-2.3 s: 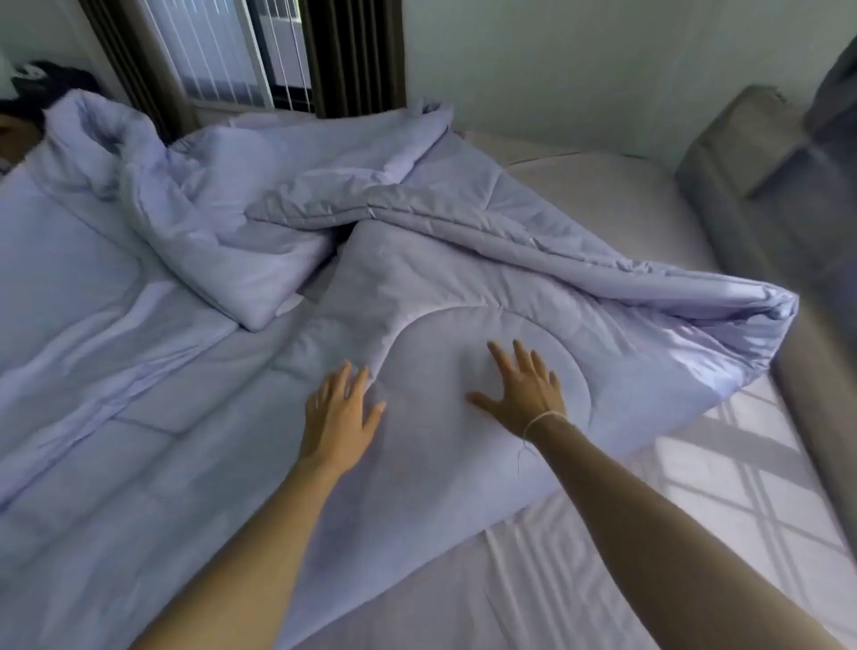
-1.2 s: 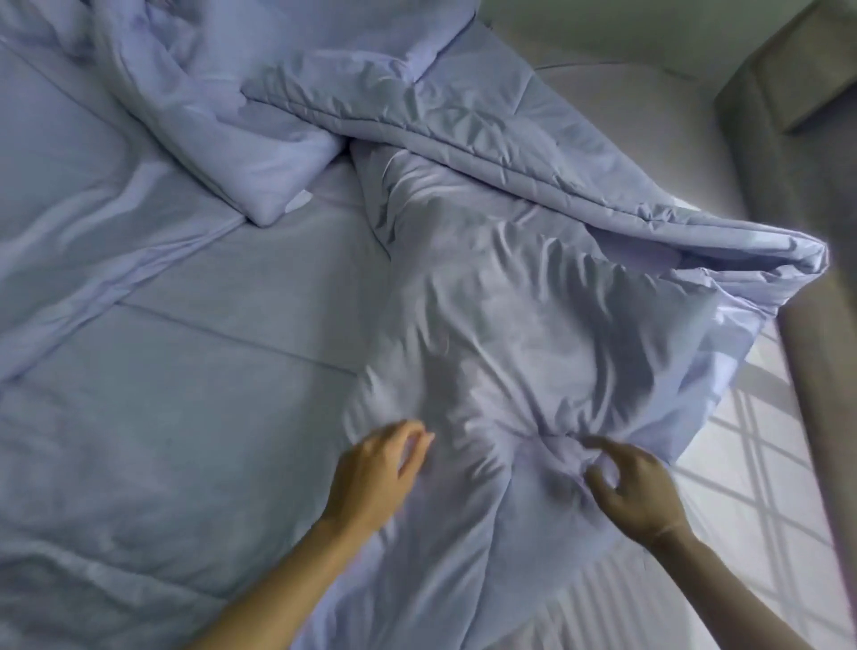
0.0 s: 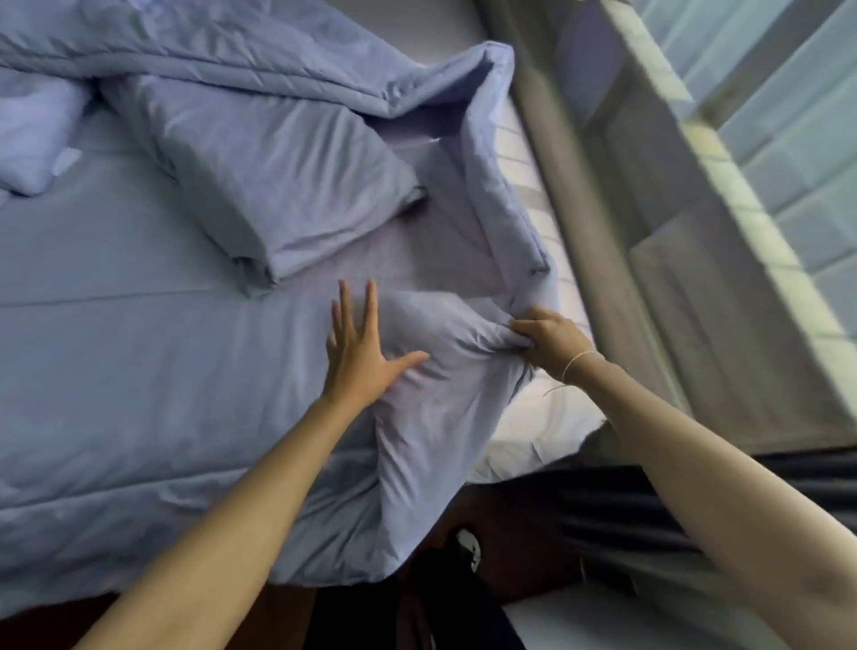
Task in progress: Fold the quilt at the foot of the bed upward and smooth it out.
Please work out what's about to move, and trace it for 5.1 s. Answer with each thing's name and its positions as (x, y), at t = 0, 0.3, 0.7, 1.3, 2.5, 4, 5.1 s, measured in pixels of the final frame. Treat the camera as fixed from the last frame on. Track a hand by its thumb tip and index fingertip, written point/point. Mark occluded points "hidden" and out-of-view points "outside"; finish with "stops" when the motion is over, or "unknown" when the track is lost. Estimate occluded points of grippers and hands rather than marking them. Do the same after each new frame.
lavender quilt: (228, 295) (283, 307) (335, 321) (340, 312) (331, 319) outside outside
left hand: (426, 355)/(367, 283) (476, 408)/(443, 356) (600, 486)/(591, 479) (495, 346)/(491, 312) (454, 338)/(436, 314) outside outside
right hand: (522, 346)/(513, 335) (599, 369)/(581, 353) (641, 337)/(630, 313) (575, 307)/(568, 283) (534, 316)/(540, 295) outside outside

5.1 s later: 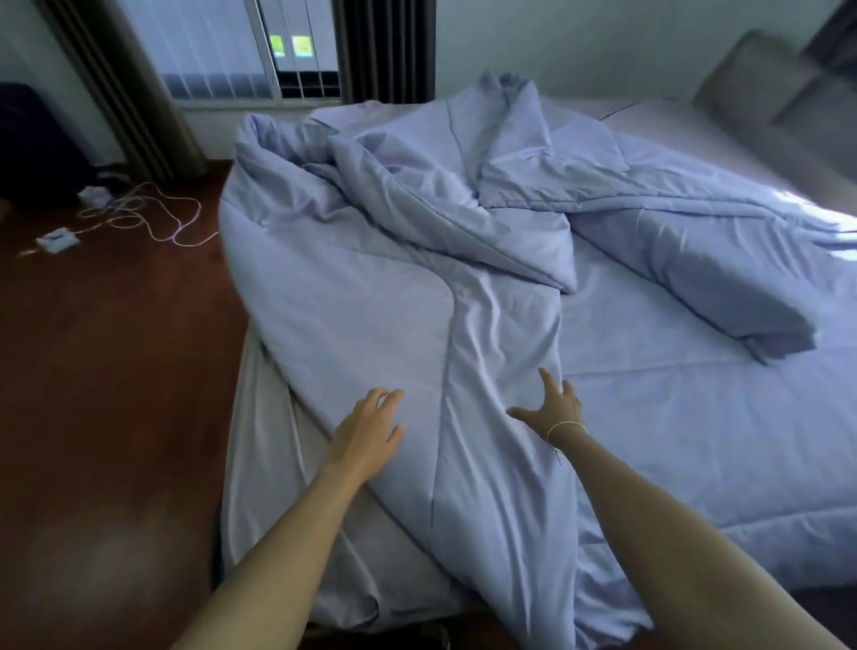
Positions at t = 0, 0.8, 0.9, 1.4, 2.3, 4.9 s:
lavender quilt: (562, 308) (516, 327) (507, 329) (490, 341) (480, 347) (380, 379)
left hand: (400, 422)/(397, 389) (386, 337)/(371, 307) (399, 332)/(383, 296) (406, 412)/(404, 364) (396, 375)/(418, 350) (33, 476)/(60, 436)
right hand: (506, 409)/(541, 369) (411, 427)/(410, 385) (391, 455)/(385, 406) (378, 511)/(404, 485) (497, 411)/(500, 394) (255, 538)/(294, 480)

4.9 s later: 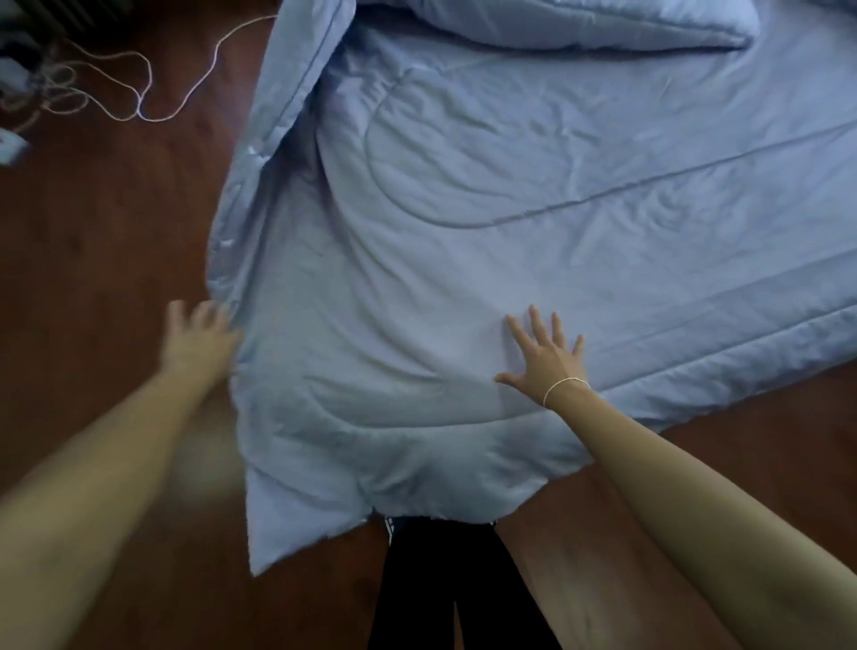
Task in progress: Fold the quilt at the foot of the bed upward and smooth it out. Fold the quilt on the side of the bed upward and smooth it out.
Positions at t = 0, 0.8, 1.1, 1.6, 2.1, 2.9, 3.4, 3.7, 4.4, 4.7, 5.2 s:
lavender quilt: (536, 201) (579, 147) (579, 147) (579, 147) (579, 147) (535, 12) outside outside outside outside outside
left hand: (242, 365)/(240, 323) (444, 384)/(450, 338) (420, 332)/(427, 288) (243, 117)/(255, 90) (242, 1)/outside outside outside outside outside outside outside
right hand: (494, 375)/(511, 314) (509, 384)/(514, 331) (492, 345)/(498, 328) (365, 210)/(378, 211) (382, 76)/(423, 68) outside outside outside outside outside outside

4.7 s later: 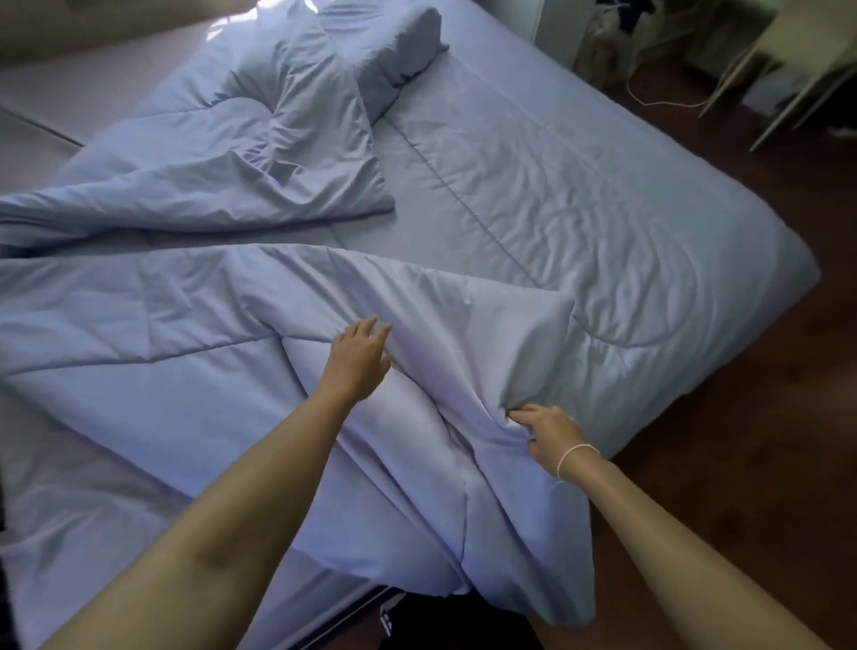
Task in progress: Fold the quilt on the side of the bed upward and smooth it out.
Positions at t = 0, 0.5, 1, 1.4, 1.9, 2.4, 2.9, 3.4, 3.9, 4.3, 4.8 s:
lavender quilt: (388, 268) (427, 282) (425, 287) (369, 281) (231, 411) (154, 462) (138, 481) (191, 410) stops
left hand: (390, 353)/(385, 321) (411, 298)/(412, 263) (398, 313)/(384, 294) (269, 396)/(266, 349) outside/(19, 591) outside outside outside outside outside outside
right hand: (535, 436)/(505, 414) (498, 350)/(517, 298) (502, 334)/(496, 289) (436, 376)/(413, 337) (225, 569)/(219, 516) outside outside outside outside/(202, 587) (61, 593)/(61, 595) outside

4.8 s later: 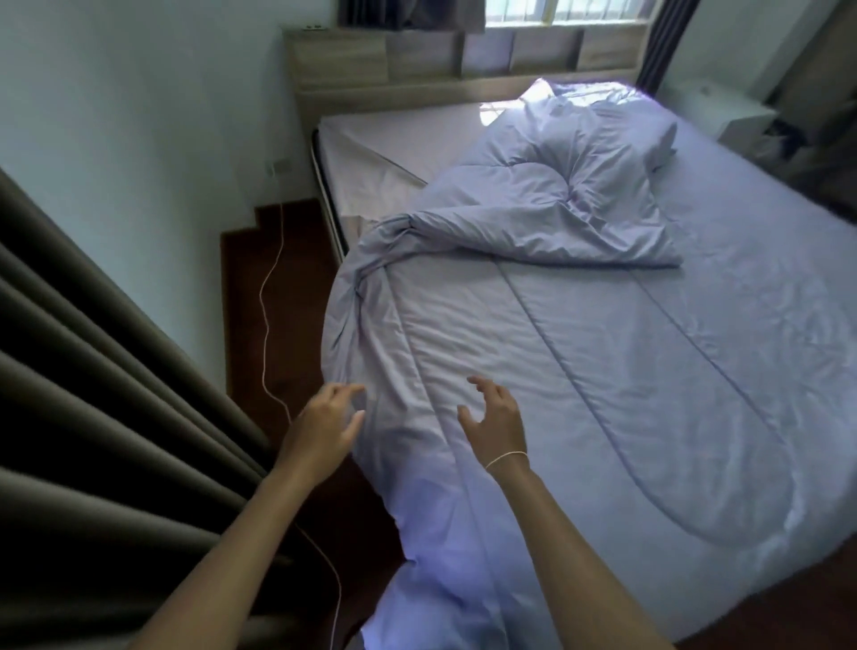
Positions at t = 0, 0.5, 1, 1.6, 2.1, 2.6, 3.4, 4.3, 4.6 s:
lavender quilt: (616, 322) (616, 322) (616, 322) (544, 205) (541, 202) (533, 213) (523, 228) (496, 183) (472, 162)
left hand: (364, 410)/(364, 384) (391, 283)/(396, 274) (374, 199)/(377, 186) (425, 213)/(438, 201) (397, 227)/(416, 228) (376, 178)/(396, 178) (464, 191)/(481, 188) (402, 163)/(412, 160) (392, 139)/(398, 148)
right hand: (461, 411)/(468, 383) (453, 317)/(473, 289) (427, 230)/(441, 220) (474, 232)/(489, 236) (469, 193)/(501, 209) (472, 204)/(485, 220) (472, 234)/(498, 242) (440, 213)/(451, 209) (390, 170)/(396, 178)

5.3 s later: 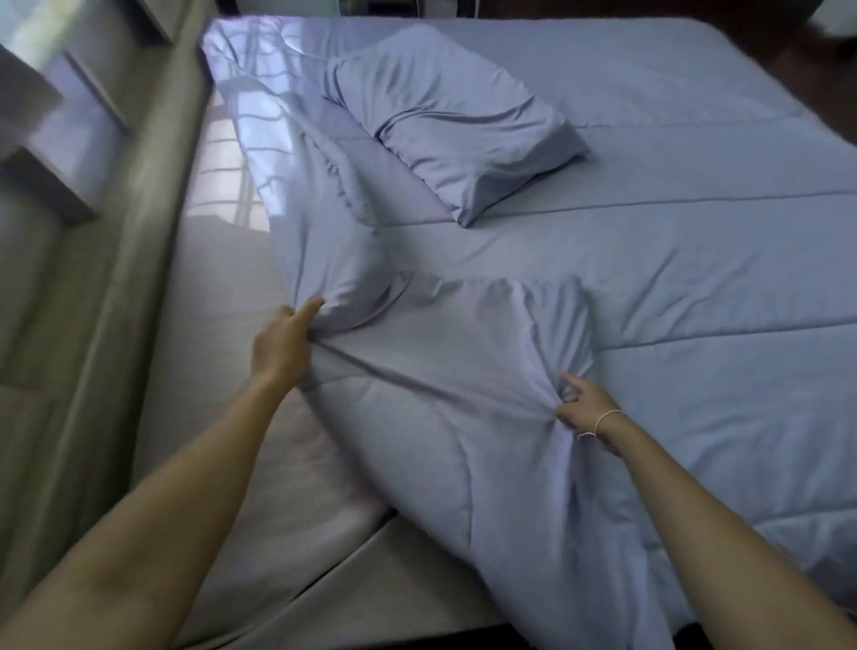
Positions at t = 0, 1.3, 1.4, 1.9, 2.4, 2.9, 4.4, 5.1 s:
lavender quilt: (549, 281) (505, 341) (487, 349) (403, 387) (353, 392) (344, 384) (230, 493) (242, 489)
left hand: (299, 334)/(320, 301) (329, 504)/(328, 486) (297, 525)/(295, 518) outside outside/(141, 628) (203, 587)/(146, 542) (113, 632)/(105, 610) outside
right hand: (558, 414)/(560, 381) (413, 551)/(431, 514) (419, 538)/(432, 503) (389, 564)/(379, 500) (399, 565)/(383, 495) (399, 569)/(381, 495) (135, 493)/(134, 455) (122, 634)/(112, 589)

